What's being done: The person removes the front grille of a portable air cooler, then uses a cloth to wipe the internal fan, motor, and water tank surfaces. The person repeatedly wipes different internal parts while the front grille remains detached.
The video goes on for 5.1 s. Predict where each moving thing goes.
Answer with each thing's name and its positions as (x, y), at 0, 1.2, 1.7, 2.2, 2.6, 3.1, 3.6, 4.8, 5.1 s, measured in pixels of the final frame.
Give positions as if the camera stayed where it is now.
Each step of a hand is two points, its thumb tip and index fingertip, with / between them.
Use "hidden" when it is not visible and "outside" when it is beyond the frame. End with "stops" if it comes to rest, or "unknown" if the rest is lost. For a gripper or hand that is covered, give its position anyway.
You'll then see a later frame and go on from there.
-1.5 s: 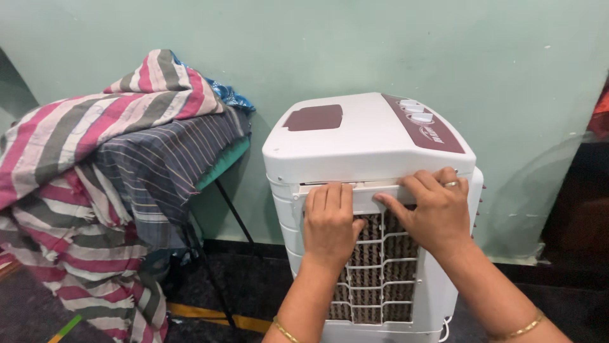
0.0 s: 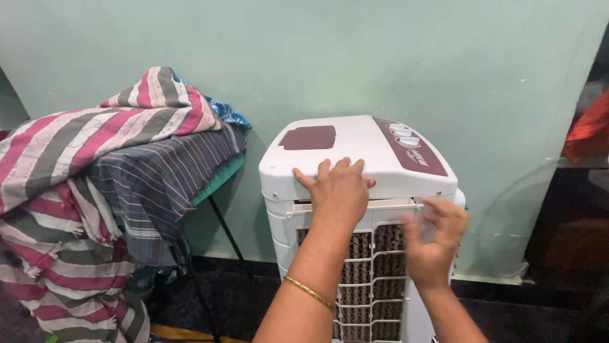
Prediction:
white grille panel with honeycomb pad: (362, 272) (359, 278) (348, 285) (355, 266) (353, 267) (354, 269) (346, 272) (431, 337) outside
left hand: (373, 179)/(361, 172) (378, 175)/(363, 155) (329, 223)/(324, 210) (304, 271)/(299, 258) (304, 281)/(299, 274) (305, 281)/(299, 275) (303, 279)/(297, 274) (323, 281)/(344, 272) (314, 311)/(373, 289)
right hand: (400, 217)/(416, 206) (400, 233)/(412, 237) (398, 244)/(412, 231) (407, 261)/(419, 250) (408, 264)/(416, 254) (411, 271)/(421, 268) (403, 273)/(413, 268) (444, 322)/(447, 315) outside

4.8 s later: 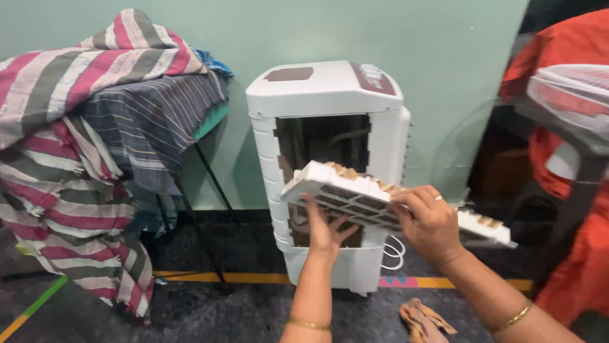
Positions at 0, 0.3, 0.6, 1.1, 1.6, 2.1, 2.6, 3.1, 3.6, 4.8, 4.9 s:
white grille panel with honeycomb pad: (381, 205) (422, 224) (396, 244) (315, 278) (304, 272) (307, 285) (316, 284) stops
orange wiping cloth: (425, 321) (425, 321) (425, 321) (425, 321) (425, 321) (425, 321) (425, 321) (425, 321) (425, 321) (429, 334) (421, 337)
left hand: (303, 199)/(320, 199) (297, 221)/(343, 203) (287, 222)/(314, 209) (251, 255)/(262, 239) (263, 261)/(267, 235) (298, 253)/(293, 243) (295, 262)/(288, 254) (268, 263)/(262, 259) (263, 284)/(263, 276) (399, 304)/(409, 280) (401, 301)/(410, 278)
right hand: (393, 207)/(394, 199) (423, 238)/(410, 227) (382, 279)/(372, 268) (303, 320)/(295, 312) (294, 328)/(294, 314) (330, 295)/(336, 267) (341, 289)/(344, 271) (328, 290)/(342, 271) (277, 331)/(266, 313) (402, 341)/(404, 321) (402, 330)/(403, 317)

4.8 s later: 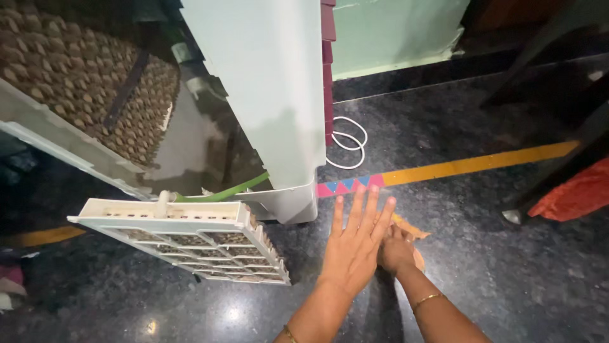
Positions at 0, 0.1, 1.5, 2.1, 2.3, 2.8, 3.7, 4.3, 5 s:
orange wiping cloth: (409, 238) (400, 247) outside outside outside (386, 1) outside hidden hidden
white and maroon air cooler: (190, 95) (190, 95) outside outside outside outside outside stops
left hand: (373, 236)/(390, 198) (377, 232)/(391, 194) (36, 89)/outside (65, 128)/outside (65, 139)/outside (68, 136)/outside outside/(217, 21) outside outside
right hand: (374, 250)/(377, 225) (374, 240)/(376, 223) (299, 83)/(398, 1) (321, 63)/outside (316, 61)/outside (307, 73)/(390, 23) (232, 15)/outside (239, 81)/(245, 64) (258, 47)/outside

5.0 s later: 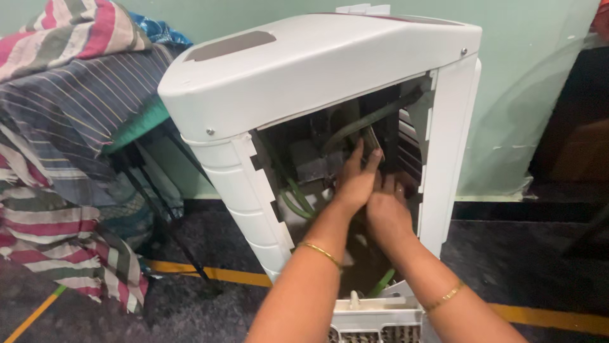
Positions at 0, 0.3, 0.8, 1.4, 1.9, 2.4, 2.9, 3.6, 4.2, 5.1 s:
orange wiping cloth: hidden hidden hidden (388, 213) (590, 194) (540, 227) (555, 245) (408, 266) (392, 246) (371, 221)
left hand: (378, 150)/(361, 140) (373, 144)/(365, 140) (371, 144)/(364, 134) (370, 174)/(367, 167) (528, 195)/(461, 178) (532, 203)/(525, 190) (518, 206)/(519, 195) (387, 204)/(393, 199) (339, 180)/(365, 179) (375, 186)/(381, 178)
right hand: (371, 201)/(379, 166) (353, 183)/(366, 156) (360, 185)/(369, 176) (384, 224)/(395, 212) (568, 207)/outside (582, 245)/(582, 209) outside/(592, 183) (418, 224)/(412, 190) (346, 173)/(366, 166) (373, 223)/(382, 195)

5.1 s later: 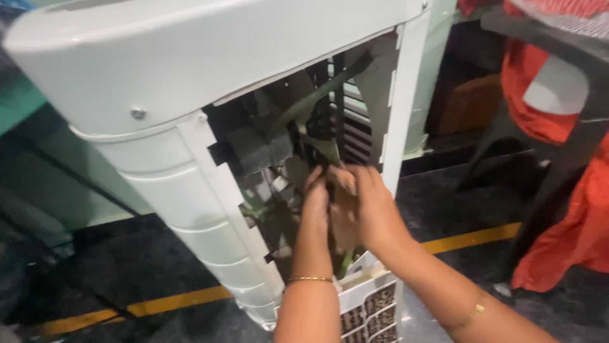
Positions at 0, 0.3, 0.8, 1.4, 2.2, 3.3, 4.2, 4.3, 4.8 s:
orange wiping cloth: (343, 200) (341, 205) (338, 212) (335, 220) (336, 182) (350, 201) (344, 225) (346, 238) (373, 256)
left hand: (326, 165)/(328, 157) (330, 175)/(325, 155) (322, 163)/(336, 153) (335, 171)/(335, 165) (329, 184)/(326, 168) (318, 129)/(319, 123) (316, 143)/(308, 148) (322, 148)/(314, 154) (362, 170)/(356, 176)
right hand: (344, 202)/(349, 171) (328, 160)/(324, 132) (336, 183)/(336, 163) (348, 197)/(355, 183) (320, 161)/(312, 140) (344, 168)/(358, 149) (336, 184)/(341, 171) (335, 187)/(341, 173) (347, 205)/(350, 186)

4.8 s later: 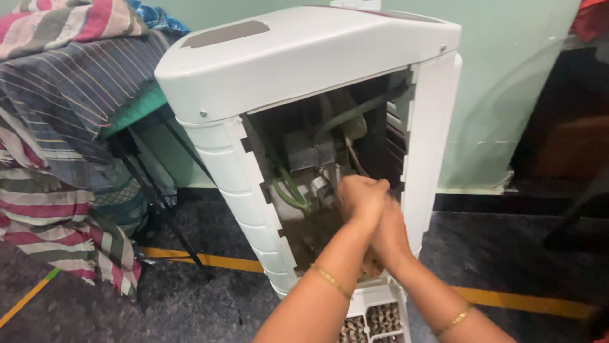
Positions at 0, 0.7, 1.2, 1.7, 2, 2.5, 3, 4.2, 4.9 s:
orange wiping cloth: (373, 262) (552, 241) (525, 215) (398, 225) (351, 153) (363, 199) (343, 181) (358, 178) (363, 189)
left hand: (382, 183)/(377, 188) (479, 195)/(479, 207) (474, 188)/(473, 187) (344, 189)/(350, 189) (346, 174)/(372, 171) (334, 176)/(362, 169) (324, 168)/(362, 159) (358, 163)/(377, 160) (368, 177)/(365, 167)
right hand: (358, 211)/(368, 195) (556, 207)/(541, 196) (536, 194)/(536, 181) (404, 194)/(401, 180) (345, 180)/(357, 140) (345, 179)/(356, 154) (346, 183)/(361, 165) (346, 179)/(363, 163) (356, 199)/(366, 184)

